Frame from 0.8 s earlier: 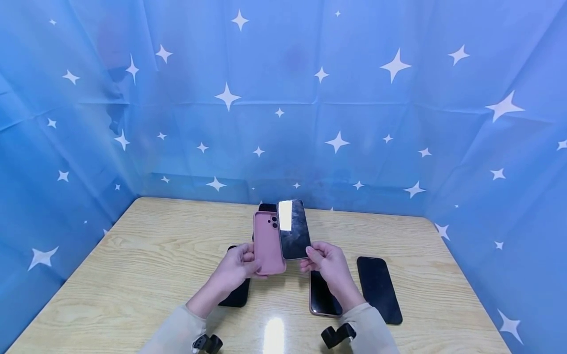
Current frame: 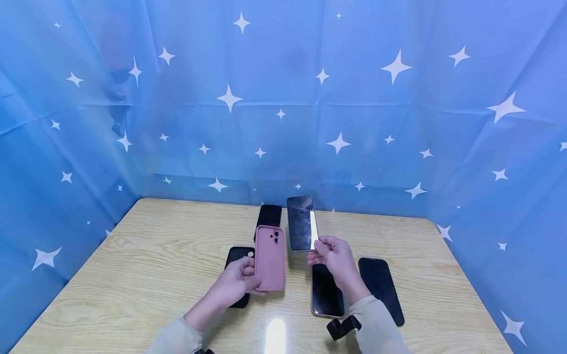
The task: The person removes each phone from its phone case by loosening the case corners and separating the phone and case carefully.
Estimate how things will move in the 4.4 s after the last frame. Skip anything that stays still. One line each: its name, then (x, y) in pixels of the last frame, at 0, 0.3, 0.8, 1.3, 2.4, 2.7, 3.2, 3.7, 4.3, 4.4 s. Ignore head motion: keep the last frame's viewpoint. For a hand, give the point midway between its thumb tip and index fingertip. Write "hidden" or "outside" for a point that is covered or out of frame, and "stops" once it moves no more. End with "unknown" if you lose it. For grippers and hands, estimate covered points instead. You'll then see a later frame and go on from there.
pink phone case: (270, 259) (271, 265) (270, 270) (268, 273) (268, 275) (268, 277) (272, 283) (275, 288) (279, 291) (281, 291)
left hand: (269, 272) (269, 279) (271, 282) (270, 284) (270, 285) (270, 285) (272, 289) (273, 293) (272, 300) (272, 300)
right hand: (321, 244) (323, 241) (322, 239) (319, 240) (323, 246) (324, 242) (330, 238) (335, 247) (338, 253) (339, 253)

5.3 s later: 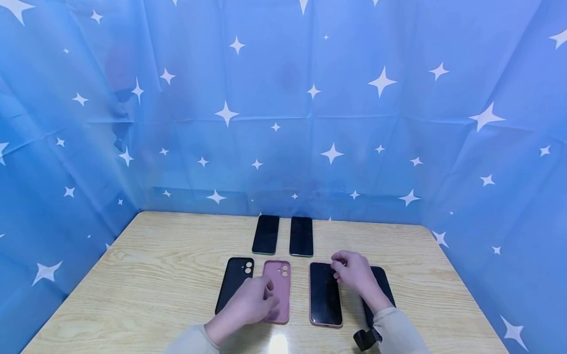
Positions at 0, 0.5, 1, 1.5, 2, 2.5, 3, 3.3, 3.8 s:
pink phone case: (325, 295) (325, 295) (325, 295) (325, 295) (328, 290) (329, 292) (330, 288) (323, 284) (314, 268)
black-screen smartphone: (325, 294) (325, 294) (325, 294) (325, 294) (328, 288) (330, 290) (330, 287) (324, 283) (315, 268)
left hand: (281, 298) (306, 299) (322, 301) (335, 309) (333, 299) (334, 299) (326, 289) (320, 287) (312, 276)
right hand: (340, 261) (345, 266) (351, 269) (354, 268) (354, 266) (356, 261) (357, 257) (356, 254) (340, 245)

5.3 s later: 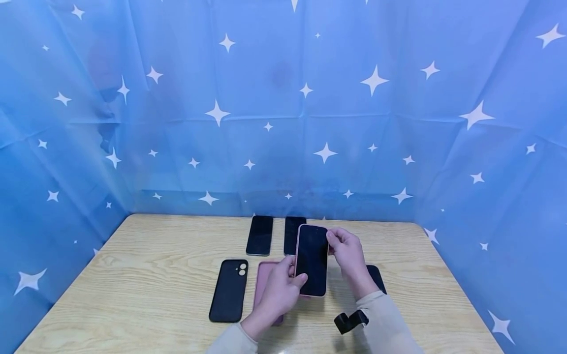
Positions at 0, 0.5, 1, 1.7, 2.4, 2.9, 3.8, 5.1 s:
pink phone case: (312, 261) (312, 261) (313, 261) (303, 253) (294, 242) stops
black-screen smartphone: (312, 261) (312, 260) (313, 261) (304, 253) (295, 242) stops
left hand: (314, 269) (314, 270) (312, 272) (305, 263) (296, 254) (297, 251) (299, 251) (296, 255)
right hand: (333, 235) (335, 237) (333, 238) (322, 239) (314, 271) (315, 269) (314, 263) (313, 272)

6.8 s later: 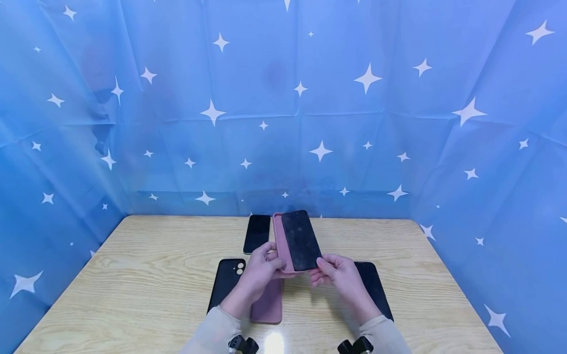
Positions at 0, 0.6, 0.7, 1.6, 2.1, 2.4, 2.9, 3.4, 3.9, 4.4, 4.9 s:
pink phone case: (283, 244) (289, 244) (291, 245) (296, 256) (299, 259) (300, 260) (302, 262) (303, 264) (305, 266) (310, 271) (315, 280)
black-screen smartphone: (301, 240) (313, 236) (316, 234) (328, 228) (330, 230) (331, 231) stops
left hand: (293, 255) (292, 255) (292, 257) (296, 268) (299, 272) (301, 274) (302, 279) (303, 280) (304, 281) (308, 286) (313, 294)
right hand: (321, 263) (334, 257) (335, 256) (346, 245) (346, 243) (345, 244) (344, 245) (344, 246) (345, 248) (348, 252) (350, 249)

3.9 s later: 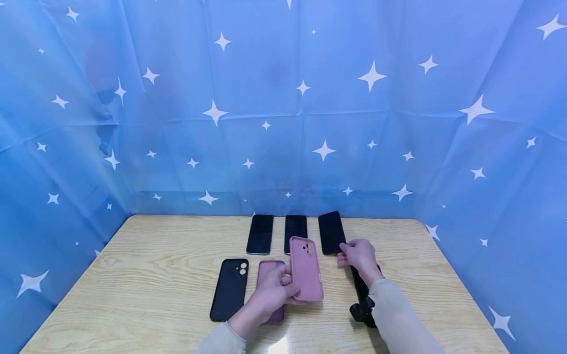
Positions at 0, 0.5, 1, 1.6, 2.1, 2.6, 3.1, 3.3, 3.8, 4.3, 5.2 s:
pink phone case: (307, 269) (312, 275) (317, 285) (322, 294) (323, 294) (326, 282) stops
black-screen smartphone: (332, 233) (334, 235) (346, 236) stops
black phone case: (361, 289) (361, 289) (361, 289) (361, 289) (361, 289) (361, 289) (361, 289) (361, 289) (361, 289) (404, 307) (392, 297)
black-screen smartphone: (361, 289) (361, 289) (361, 289) (361, 289) (361, 289) (361, 289) (361, 289) (361, 289) (361, 289) (404, 306) (392, 296)
left hand: (307, 282) (311, 287) (316, 295) (315, 302) (311, 301) (310, 290) (330, 285) (339, 287) (351, 297) (354, 299) (340, 287)
right hand: (349, 248) (352, 253) (353, 249) (357, 249) (358, 247) (366, 246) (380, 257) (382, 261) (387, 268) (383, 281) (378, 270)

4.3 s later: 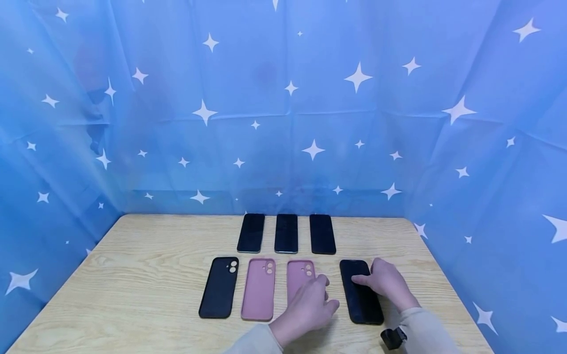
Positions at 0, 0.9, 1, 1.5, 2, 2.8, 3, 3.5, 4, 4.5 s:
black phone case: (361, 292) (349, 284) (346, 280) (330, 265) (320, 260) (309, 259) (308, 262) stops
black-screen smartphone: (361, 291) (349, 283) (346, 279) (330, 264) (320, 259) (309, 258) (308, 262) stops
left hand: (340, 295) (327, 284) (325, 282) (320, 276) (325, 279) (320, 274) (318, 277) (319, 282) (315, 284) (314, 284)
right hand: (370, 278) (365, 267) (362, 265) (348, 251) (340, 243) (333, 241) (336, 237) stops

